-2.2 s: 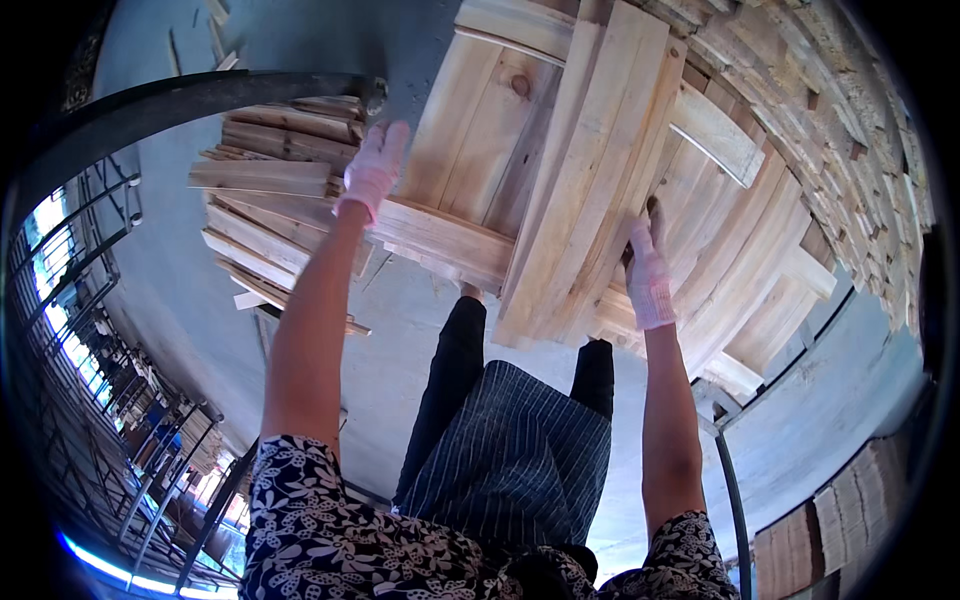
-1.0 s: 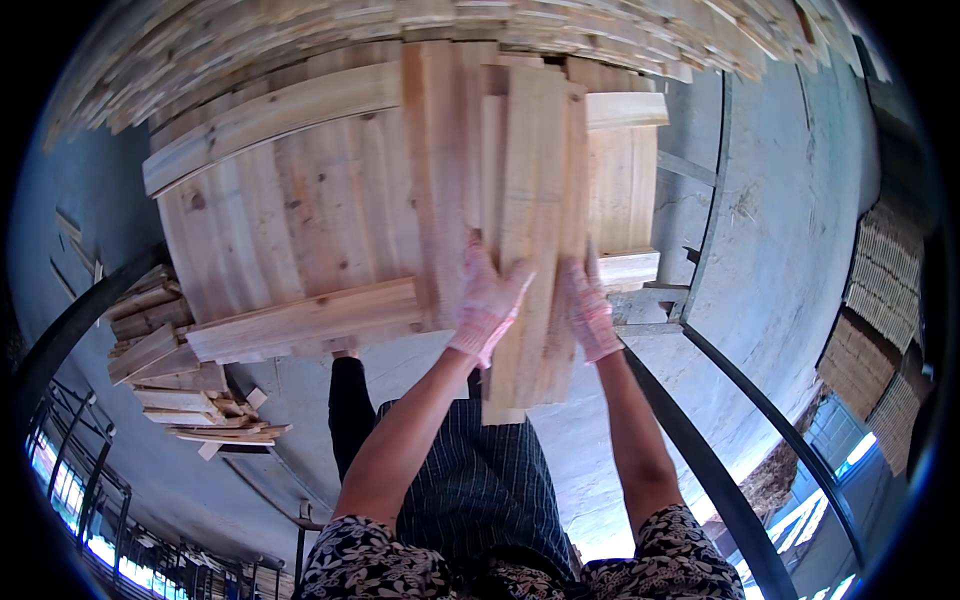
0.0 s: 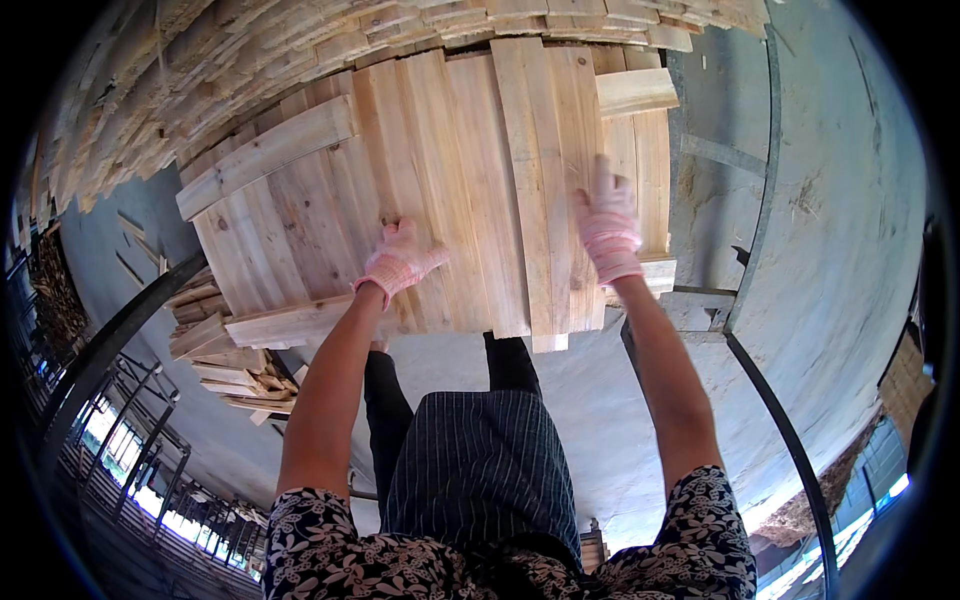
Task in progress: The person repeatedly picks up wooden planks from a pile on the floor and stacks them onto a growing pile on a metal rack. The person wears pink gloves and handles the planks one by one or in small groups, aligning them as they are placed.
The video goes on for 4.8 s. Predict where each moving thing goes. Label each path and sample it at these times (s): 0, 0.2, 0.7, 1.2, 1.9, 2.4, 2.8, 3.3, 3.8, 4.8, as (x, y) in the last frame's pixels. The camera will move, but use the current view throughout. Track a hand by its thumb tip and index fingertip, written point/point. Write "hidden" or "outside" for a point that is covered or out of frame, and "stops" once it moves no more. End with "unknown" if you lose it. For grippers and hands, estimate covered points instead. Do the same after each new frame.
bundle of pale wooden planks: (552, 187) (559, 180) (607, 204) hidden hidden hidden hidden hidden hidden hidden
bundle of mixed wooden planks: hidden hidden hidden hidden (221, 340) (237, 315) (233, 311) (218, 344) (229, 344) (238, 387)
left hand: (445, 252)/(405, 224) (451, 255)/(422, 226) (476, 243)/(446, 218) (287, 384)/(295, 375) (239, 375)/(264, 380) (256, 332)/(292, 340) (251, 317)/(285, 332) (238, 371)/(262, 367) (248, 366)/(271, 373) (257, 460)/(269, 439)
right hand: (573, 194)/(600, 159) (531, 207)/(563, 163) (636, 215)/(646, 186) (290, 327)/(282, 309) (237, 330)/(216, 306) (228, 297)/(232, 268) (223, 309)/(234, 284) (218, 345)/(222, 323) (221, 346)/(231, 327) (255, 427)/(267, 396)

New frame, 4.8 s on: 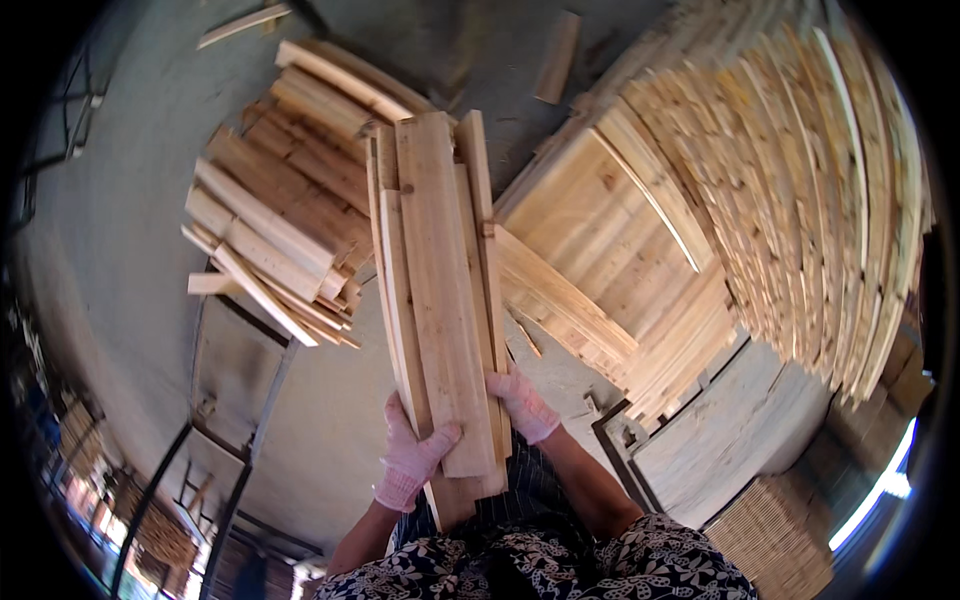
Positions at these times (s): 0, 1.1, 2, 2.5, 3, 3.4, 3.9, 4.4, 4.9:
bundle of mixed wooden planks: (439, 300) (573, 251) (617, 290) (628, 283) (653, 278) (651, 326) (663, 326) (639, 273) (636, 284)
narrow wooden planks: hidden (662, 269) (671, 378) (688, 376) (691, 374) (689, 380) (692, 382) (693, 361) (699, 376)
left hand: (458, 424)/(410, 389) (550, 303)/(521, 254) (591, 354)/(596, 310) (603, 352)/(605, 314) (636, 318)/(639, 274) (635, 389)/(630, 343) (646, 366)/(649, 334) (619, 330)/(625, 291) (618, 323)/(626, 282)
right hand: (478, 378)/(476, 342) (591, 329)/(625, 315) (645, 386)/(662, 376) (674, 376)/(691, 374) (679, 375)/(695, 371) (678, 380)/(696, 377) (677, 385)/(696, 380) (667, 376)/(688, 369) (684, 384)/(698, 375)

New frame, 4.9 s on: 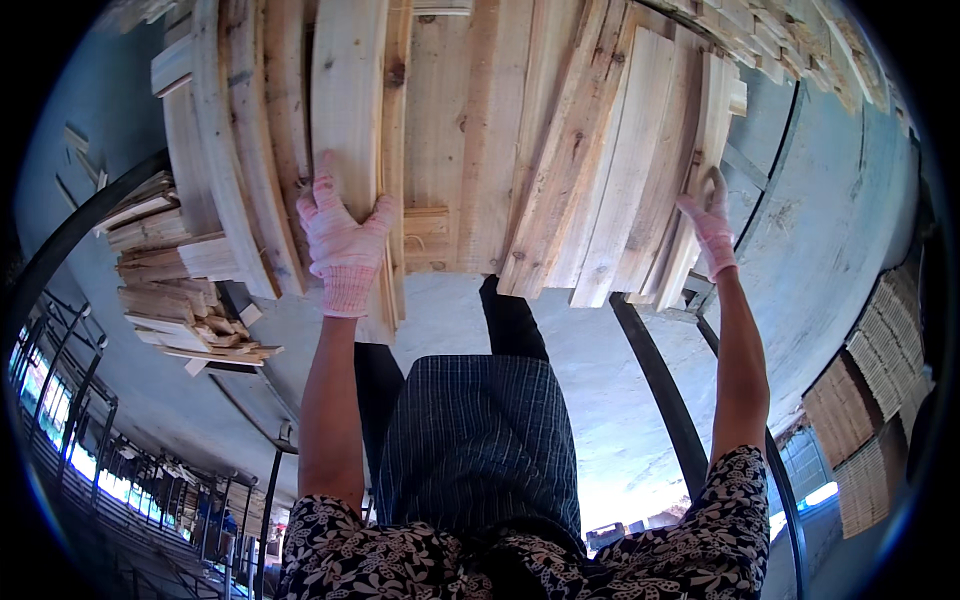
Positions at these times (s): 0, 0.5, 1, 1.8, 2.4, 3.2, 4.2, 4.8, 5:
bundle of mixed wooden planks: (353, 135) (416, 160) (509, 121) (372, 117) (379, 108) (531, 286) (549, 312) (581, 235) (572, 232)
knotty wooden plank: (567, 150) (561, 139) (709, 204) (707, 183) hidden hidden hidden hidden hidden
wide pale wooden plank: hidden hidden (349, 159) (539, 145) (609, 74) (551, 11) (621, 28) stops
left hand: (382, 204)/(318, 157) (446, 251)/(384, 190) (518, 210)/(484, 159) (405, 180)/(343, 134) (407, 133)/(315, 102) (525, 286)/(523, 269) (555, 324)/(555, 294) (495, 333)/(468, 310) (435, 338)/(403, 312)
right hand: (682, 198)/(708, 170) (512, 154)/(576, 128) (682, 212)/(723, 189) (479, 147)/(554, 108) (645, 103)/(600, 51) (647, 57)/(599, 14) (601, 325)/(565, 272) (617, 254)/(590, 232) (610, 257)/(584, 227)

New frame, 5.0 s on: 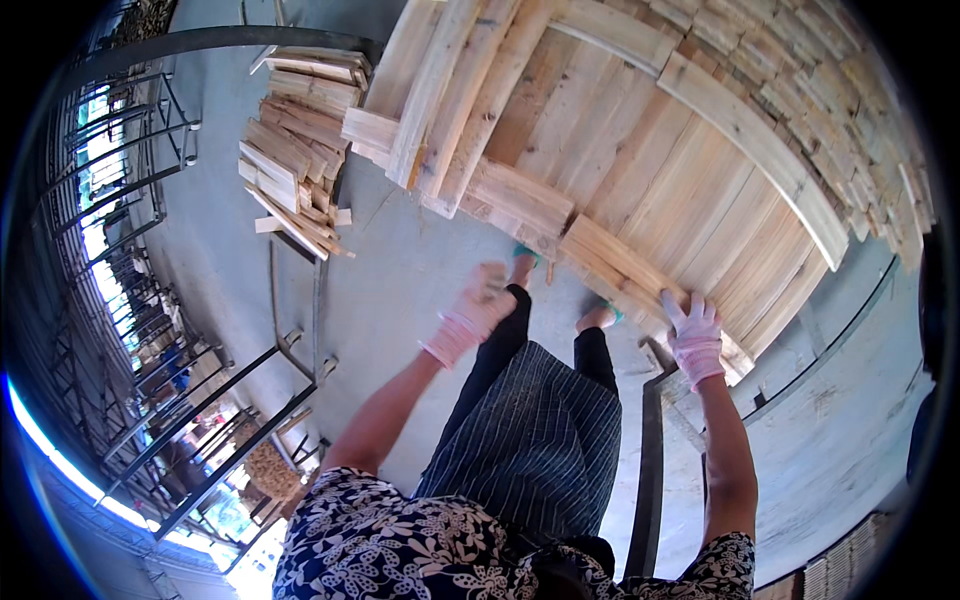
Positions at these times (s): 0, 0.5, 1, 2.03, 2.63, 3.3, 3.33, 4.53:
long pale wooden planks: (438, 90) (454, 63) (391, 34) hidden hidden hidden hidden (394, 46)
brown wooden plank: (487, 105) (487, 105) (500, 82) hidden hidden hidden hidden (433, 60)
bundle of reddish wooden planks: hidden hidden hidden (290, 152) (293, 159) (294, 190) (299, 196) (556, 104)
left hand: (511, 297)/(500, 263) (479, 119)/(432, 77) (416, 96)/(387, 64) (308, 193)/(303, 201) (304, 154)/(288, 177) (310, 238)/(325, 228) (311, 245)/(328, 235) (502, 161)/(496, 105)
right hand: (674, 333)/(667, 293) (578, 242)/(588, 210) (495, 105)/(539, 76) (341, 153)/(355, 146) (318, 159)/(346, 161) (291, 216)/(323, 190) (294, 225)/(328, 196) (533, 220)/(608, 222)

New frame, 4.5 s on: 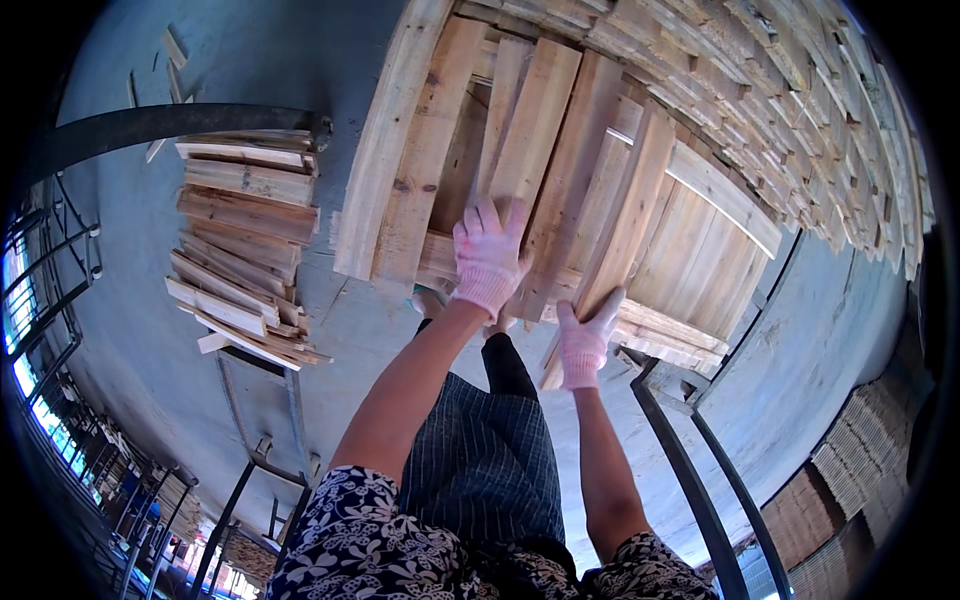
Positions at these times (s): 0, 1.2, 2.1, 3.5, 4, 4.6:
bundle of reddish wooden planks: (562, 187) (582, 211) (586, 206) hidden hidden hidden
bundle of knotty wooden planks: (247, 168) (247, 168) (247, 168) (233, 214) (245, 264) (316, 315)
left hand: (522, 253)/(514, 199) (476, 235)/(450, 201) (415, 196)/(365, 163) (252, 259)/(280, 253) (289, 328)/(306, 319) (304, 405)/(318, 369)
right hand: (562, 303)/(621, 288) (627, 229)/(660, 213) (640, 213)/(667, 196) (271, 234)/(305, 229) (286, 267)/(314, 272) (354, 410)/(372, 369)

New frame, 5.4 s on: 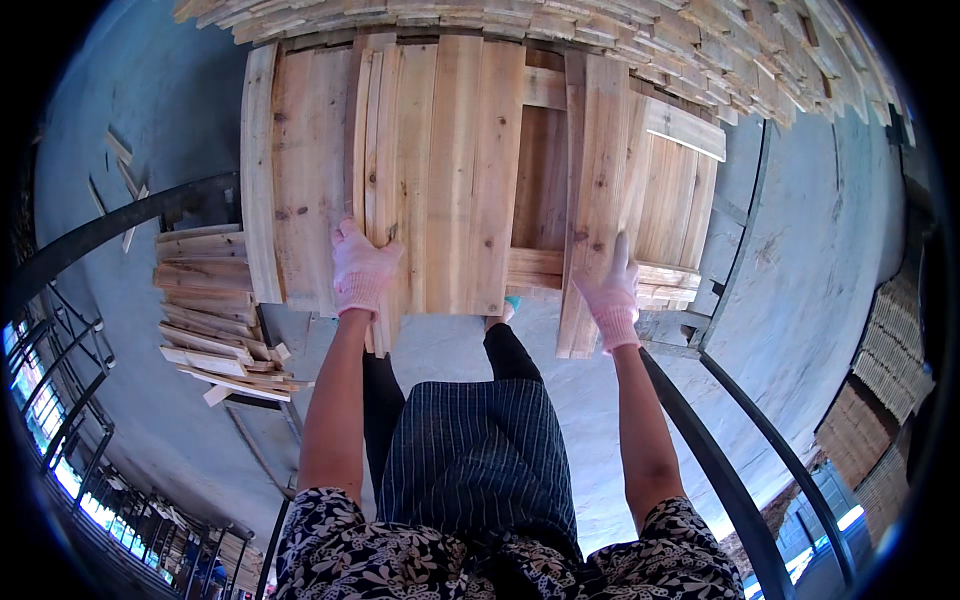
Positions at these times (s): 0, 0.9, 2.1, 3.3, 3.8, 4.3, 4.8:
bundle of knotty wooden planks: (375, 187) (381, 185) (368, 194) (375, 189) (363, 195) (406, 211) (454, 258)
small bunch of wooden planks: (600, 202) (573, 212) (667, 215) stops
thin wooden plank: hidden hidden hidden hidden hidden (464, 206) (538, 247)
left hand: (392, 242)/(345, 219) (392, 241)/(347, 222) (379, 242)/(325, 224) (385, 240)/(337, 220) (379, 239)/(333, 228) (413, 245)/(389, 224) (454, 269)/(445, 253)
right hand: (575, 270)/(624, 233) (554, 255)/(605, 212) (644, 245)/(679, 220) (602, 219)/(614, 192) (672, 251)/(702, 235) (448, 244)/(480, 203) (516, 282)/(553, 238)

